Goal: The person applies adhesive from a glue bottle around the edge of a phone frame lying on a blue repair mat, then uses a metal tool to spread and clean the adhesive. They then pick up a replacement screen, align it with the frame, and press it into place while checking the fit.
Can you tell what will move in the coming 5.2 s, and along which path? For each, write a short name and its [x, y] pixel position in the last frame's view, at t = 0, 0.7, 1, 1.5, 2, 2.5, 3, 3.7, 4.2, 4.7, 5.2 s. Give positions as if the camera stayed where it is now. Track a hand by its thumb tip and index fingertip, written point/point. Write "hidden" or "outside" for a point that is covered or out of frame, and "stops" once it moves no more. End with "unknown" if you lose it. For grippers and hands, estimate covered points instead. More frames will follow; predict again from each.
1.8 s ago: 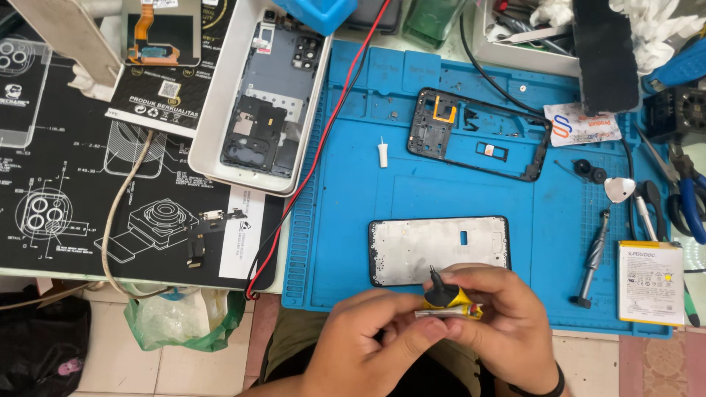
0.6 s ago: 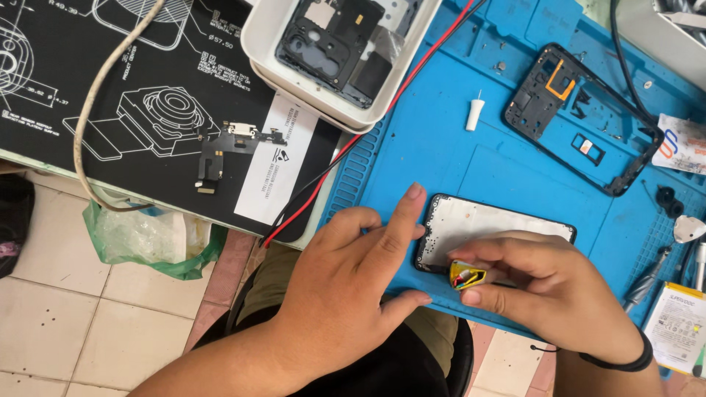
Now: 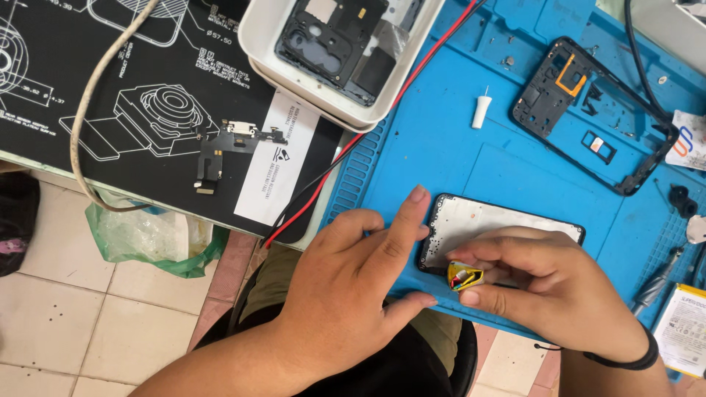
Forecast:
yellow glue tube with black nozzle: [461, 275] [459, 269] [460, 270] [458, 269] [454, 267] [450, 264] [447, 265] [449, 256] [452, 251] [451, 256] [485, 204]
left hand: [426, 306]/[419, 190] [428, 301]/[417, 182] [427, 302]/[418, 182] [427, 304]/[416, 181] [424, 304]/[412, 184] [420, 302]/[406, 186] [420, 303]/[403, 185] [423, 300]/[405, 182] [424, 296]/[405, 181] [423, 296]/[405, 181] [446, 311]/[437, 246]
right hand: [472, 299]/[457, 255] [464, 292]/[453, 251] [465, 293]/[454, 253] [463, 289]/[453, 251] [462, 289]/[450, 250] [455, 288]/[447, 247] [452, 289]/[445, 248] [455, 279]/[448, 241] [457, 275]/[450, 238] [460, 278]/[450, 242] [496, 224]/[478, 191]

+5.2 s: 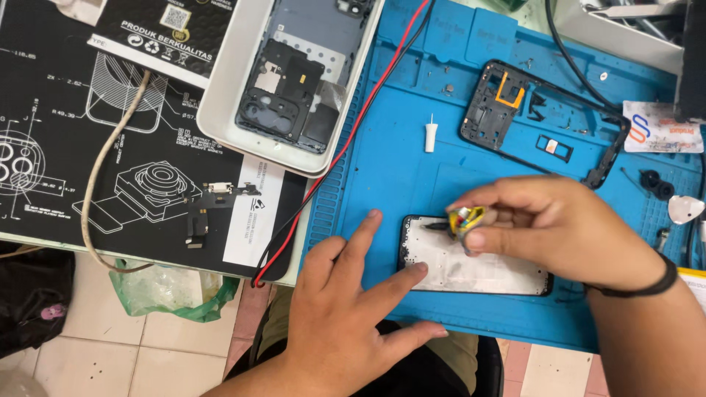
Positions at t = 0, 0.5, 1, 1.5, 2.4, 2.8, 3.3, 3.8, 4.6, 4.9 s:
yellow glue tube with black nozzle: [464, 222] [447, 225] [445, 229] [445, 225] [448, 219] [448, 219] [456, 217] [549, 263] [506, 274] [467, 264]
phone frame with silver plate and black rim: [475, 257] [476, 256] [476, 255] [479, 255] [482, 255] [482, 253] [483, 255] [482, 254] [493, 246] [494, 247]
left hand: [436, 331]/[417, 270] [434, 327]/[416, 272] [437, 326]/[416, 272] [436, 320]/[416, 270] [439, 316]/[416, 268] [439, 313]/[417, 267] [439, 311]/[417, 267] [450, 345]/[414, 274] [468, 365]/[438, 290] [467, 355]/[451, 285]
right hand: [476, 240]/[457, 210] [454, 246]/[439, 221] [453, 250]/[439, 224] [452, 246]/[438, 220] [453, 241]/[443, 216] [454, 239]/[443, 214] [461, 236]/[451, 212] [554, 286]/[558, 250] [498, 294]/[511, 259] [462, 282]/[474, 251]

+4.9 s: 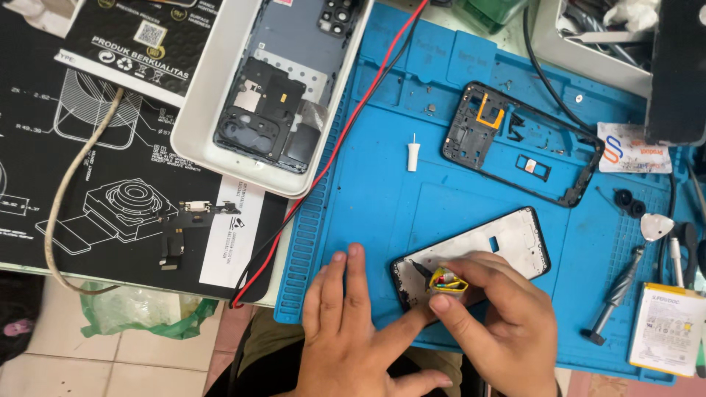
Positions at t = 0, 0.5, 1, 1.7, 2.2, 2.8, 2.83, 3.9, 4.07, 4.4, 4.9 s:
yellow glue tube with black nozzle: [445, 282] [436, 290] [430, 291] [432, 287] [431, 288] [434, 285] [437, 284] [434, 284] [439, 282] [442, 282] [446, 279]
left hand: [446, 375]/[429, 304] [435, 367]/[429, 311] [430, 360]/[423, 315] [438, 369]/[423, 305] [439, 369]/[421, 310] [442, 369]/[424, 307] [441, 369]/[425, 307] [438, 363]/[419, 308] [438, 363]/[417, 310] [438, 362]/[418, 306] [439, 363]/[413, 311]
right hand: [440, 300]/[451, 268] [424, 303]/[447, 272] [416, 305]/[441, 274] [416, 302]/[442, 275] [417, 300]/[440, 275] [422, 295]/[447, 272] [422, 296]/[446, 272] [422, 296]/[445, 272] [428, 293]/[452, 270] [428, 293]/[453, 272] [435, 289]/[458, 268]

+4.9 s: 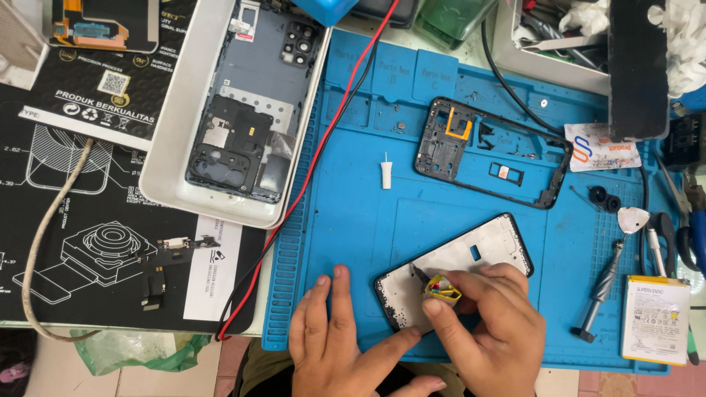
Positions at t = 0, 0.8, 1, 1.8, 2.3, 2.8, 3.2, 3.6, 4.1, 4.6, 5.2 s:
yellow glue tube with black nozzle: [439, 289] [454, 279] [448, 282] [461, 276] [463, 275] [459, 276] [460, 271] [473, 267] [475, 266] [469, 268] [483, 261]
phone frame with silver plate and black rim: [453, 273] [452, 274] [452, 274] [450, 275] [449, 276] [445, 277] stops
left hand: [440, 375]/[410, 324] [439, 377]/[408, 327] [437, 377]/[408, 327] [438, 376]/[408, 325] [436, 373]/[407, 326] [429, 373]/[401, 325] [425, 372]/[396, 324] stops
right hand: [429, 300]/[450, 276] [441, 290]/[463, 271] [438, 293]/[457, 272] [445, 288]/[466, 269] [451, 286]/[471, 267] [448, 285]/[469, 264] [448, 282]/[471, 260] [458, 278]/[480, 257] [461, 277]/[482, 256] [457, 280]/[478, 259] [470, 269]/[491, 252]

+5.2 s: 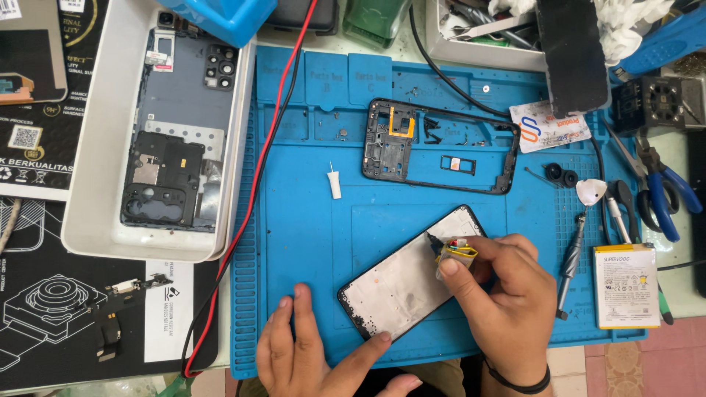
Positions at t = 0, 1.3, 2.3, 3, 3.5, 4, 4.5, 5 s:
yellow glue tube with black nozzle: [455, 254] [465, 246] [475, 239] [469, 241] [474, 238] [477, 235] [479, 233] [481, 231]
right hand: [443, 264]/[461, 243] [452, 254]/[470, 238] [462, 247]/[477, 233] [458, 249]/[476, 235] [461, 247]/[477, 234] [466, 244]/[482, 231] [469, 240]/[483, 228] [472, 238]/[485, 226]

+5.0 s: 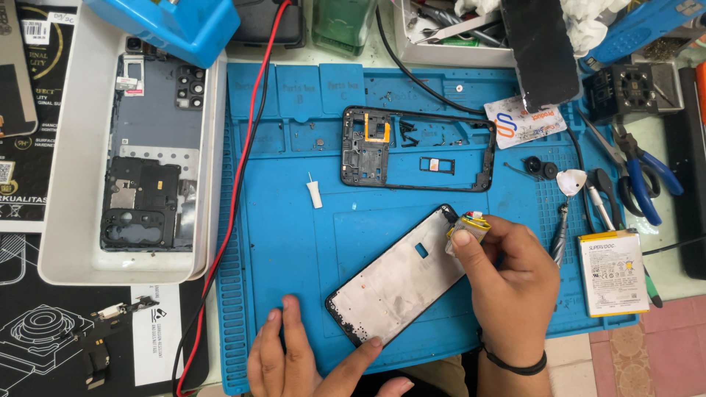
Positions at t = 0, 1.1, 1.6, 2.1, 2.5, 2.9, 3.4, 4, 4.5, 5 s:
yellow glue tube with black nozzle: [469, 228] [470, 227] [480, 232] [427, 375] [430, 382] [461, 282] [400, 259] stops
phone frame with silver plate and black rim: [397, 277] [397, 276] [397, 276] [398, 276] [375, 295] [396, 302] [406, 309] stops
left hand: [408, 376]/[372, 332] [406, 378]/[372, 331] [405, 379]/[370, 332] [345, 323]/[316, 229] [332, 346]/[326, 287] [391, 382]/[353, 329] [383, 329]/[391, 309] [392, 334]/[398, 313] [391, 331]/[395, 314] [388, 335]/[393, 316]
right hand: [460, 236]/[472, 223] [463, 233]/[473, 222] [474, 240]/[486, 230] [432, 383]/[418, 360] [433, 390]/[421, 365] [458, 307]/[457, 270] [395, 280]/[404, 245] [399, 284]/[412, 252] [399, 281]/[411, 249] [397, 279]/[413, 247]

